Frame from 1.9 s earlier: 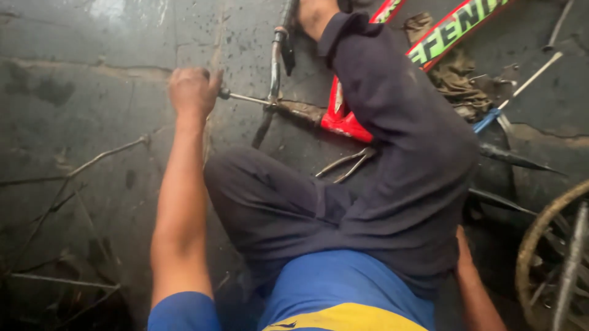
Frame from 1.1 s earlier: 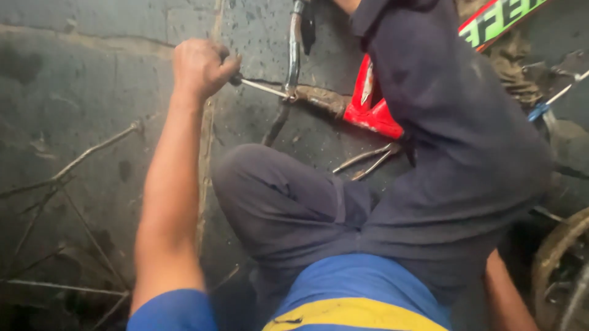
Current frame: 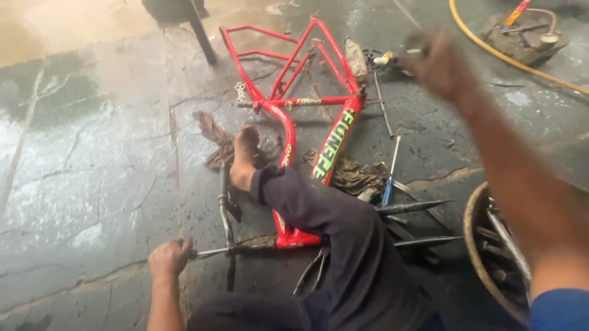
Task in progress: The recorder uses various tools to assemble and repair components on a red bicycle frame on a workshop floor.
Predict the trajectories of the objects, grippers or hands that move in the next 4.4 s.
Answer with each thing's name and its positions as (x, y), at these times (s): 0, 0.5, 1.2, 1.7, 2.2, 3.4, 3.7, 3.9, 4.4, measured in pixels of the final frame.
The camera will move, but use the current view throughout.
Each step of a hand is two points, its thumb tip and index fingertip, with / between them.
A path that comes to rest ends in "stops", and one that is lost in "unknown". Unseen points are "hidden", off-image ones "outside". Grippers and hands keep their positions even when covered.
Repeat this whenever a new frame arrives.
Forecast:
green-handled screwdriver: (196, 255) (194, 250) (191, 250) (200, 247) (193, 260) (211, 252) (199, 250) (160, 248) (252, 221)
metal bicycle handlebar: (231, 246) (231, 246) (231, 246) (231, 246) (231, 246) (231, 246) (231, 246) (231, 246) (219, 241)
left hand: (191, 242)/(184, 250) (187, 236)/(180, 243) (186, 233)/(176, 236) (197, 241)/(186, 249) (190, 239)/(182, 236) (198, 232)/(188, 227) (190, 236)/(178, 250) (156, 240)/(162, 260) (236, 246)/(227, 241)
right hand: (405, 59)/(412, 52) (310, 204)/(312, 191) (310, 209)/(312, 195) (276, 249)/(269, 235) (132, 275)/(141, 259) (175, 220)/(176, 219) (249, 194)/(249, 199) (259, 216)/(259, 217) (257, 231)/(262, 217)

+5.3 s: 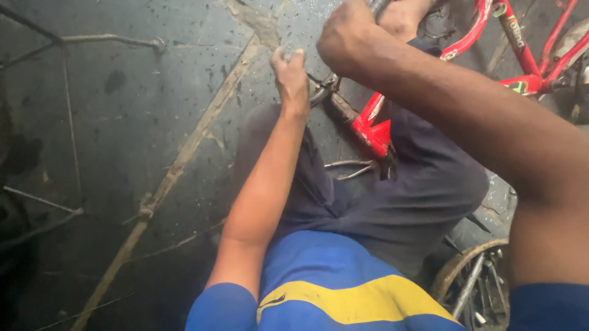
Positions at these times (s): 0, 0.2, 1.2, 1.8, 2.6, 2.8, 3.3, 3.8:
green-handled screwdriver: hidden hidden (373, 92) (366, 107) (359, 123) (370, 120) (385, 115) hidden
left hand: (299, 52)/(283, 47) (307, 53)/(298, 48) (316, 94)/(310, 90) (309, 103)/(308, 100) (309, 103)/(307, 98) (310, 103)/(307, 97) (313, 103)/(310, 99) (320, 100)/(317, 98)
right hand: (350, 56)/(349, 54) (344, 57)/(345, 54) (386, 93)/(389, 94) (375, 91)/(377, 90) (362, 130)/(360, 122) (384, 136)/(374, 121) (426, 129)/(394, 132) (378, 67)/(374, 82)

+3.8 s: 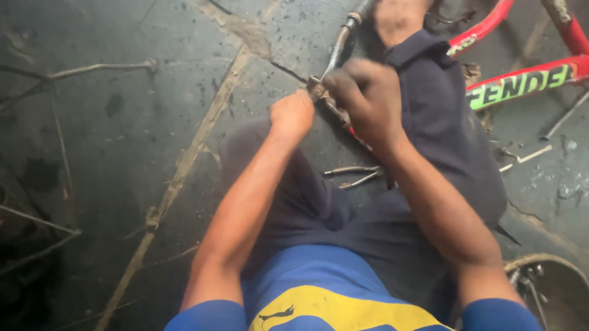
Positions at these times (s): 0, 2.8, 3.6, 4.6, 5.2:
green-handled screwdriver: hidden (415, 211) (395, 225) (437, 281) (485, 237)
metal bicycle handlebar: (322, 83) hidden (49, 240) (64, 232) (69, 294)
right hand: (327, 74)/(331, 89) (482, 227)/(447, 217) (486, 249)/(447, 235) outside/(500, 322) outside/(563, 281)

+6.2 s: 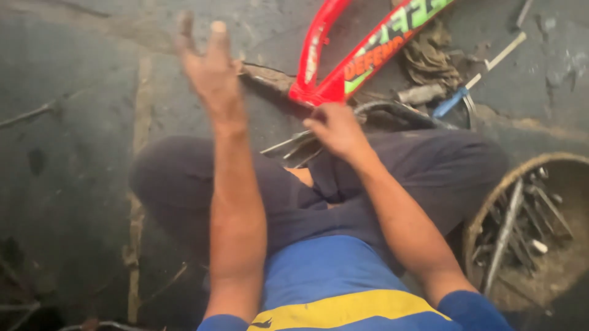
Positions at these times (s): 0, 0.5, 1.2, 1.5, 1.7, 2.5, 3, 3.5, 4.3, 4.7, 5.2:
dirty khaki rag: (431, 57) (431, 57) (431, 57) (431, 57) (431, 57) (431, 57) (431, 57) (431, 57) (535, 64) (558, 128) (563, 108)
long blue-handled screwdriver: (477, 79) (477, 79) (477, 79) (477, 79) (477, 79) (477, 79) (477, 79) (477, 79) (477, 79) (477, 79) (492, 103)
left hand: (218, 28)/(187, 12) (205, 28)/(169, 14) (203, 40)/(178, 34) (204, 44)/(197, 42) (201, 46)/(204, 50) (217, 51)/(216, 51) (210, 52)/(216, 63) (211, 54)/(210, 55) (214, 60)/(208, 58) (215, 54)/(211, 53) (217, 48)/(209, 45)
right hand: (311, 118)/(318, 115) (291, 152)/(298, 137) (288, 165)/(295, 150) (290, 167)/(293, 153) (291, 169)/(294, 156) (296, 173)/(299, 161) (296, 170)/(296, 161) (347, 133)/(350, 118) (584, 66)/(569, 56) (533, 87)/(520, 88) (478, 68)/(458, 86)

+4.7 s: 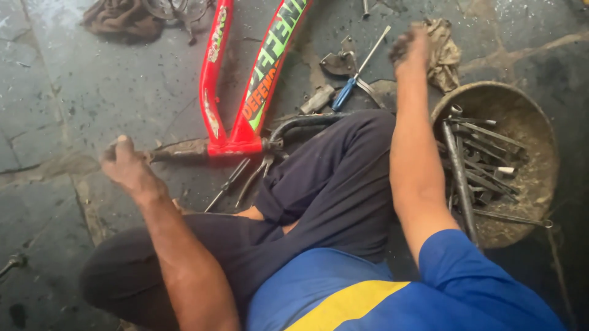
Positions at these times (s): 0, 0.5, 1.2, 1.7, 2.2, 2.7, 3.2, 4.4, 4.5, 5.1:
red bicycle frame with fork: (276, 44) (276, 44) (276, 44) (276, 44) (276, 44) (276, 44) (240, 28) outside outside (255, 22)
dirty khaki rag: (439, 55) (423, 40) stops
long blue-handled screwdriver: (361, 69) (361, 66) (396, 37) (497, 75) (485, 103) stops
left hand: (122, 139)/(121, 139) (120, 133)/(116, 133) (117, 127)/(116, 126) (122, 113)/(119, 118) (102, 115)/(89, 122) (97, 111)/(103, 114) (83, 113)/(104, 121) (106, 98)/(91, 86) (113, 97)/(97, 92) (128, 108)/(124, 104)
right hand: (417, 25)/(408, 31) (364, 33)/(360, 54) (393, 9)/(397, 14) (484, 45)/(504, 43) (271, 50)/(279, 34) (281, 99)/(284, 82) (284, 90)/(282, 83) (273, 72)/(276, 51) (272, 71)/(278, 52) (310, 96)/(314, 80)

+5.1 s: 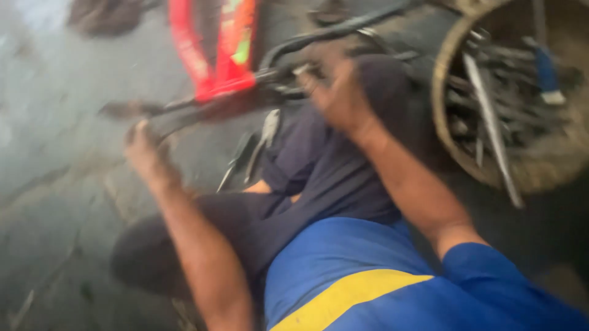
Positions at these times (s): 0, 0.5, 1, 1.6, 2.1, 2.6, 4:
red bicycle frame with fork: (239, 14) outside stops
large flat spanner: hidden hidden hidden (488, 76) (509, 47) (279, 4) (201, 55)
left hand: (141, 125)/(139, 121) (128, 132)/(117, 128) (152, 124)/(145, 122) (150, 121)/(139, 121) (148, 116)/(135, 118) (146, 118)/(142, 114) (228, 104)/(237, 93)
right hand: (299, 79)/(300, 60) (398, 99)/(406, 87) (468, 72)/(482, 80) (480, 82)/(494, 77) (487, 42)/(481, 40) outside (229, 72)/(224, 56)

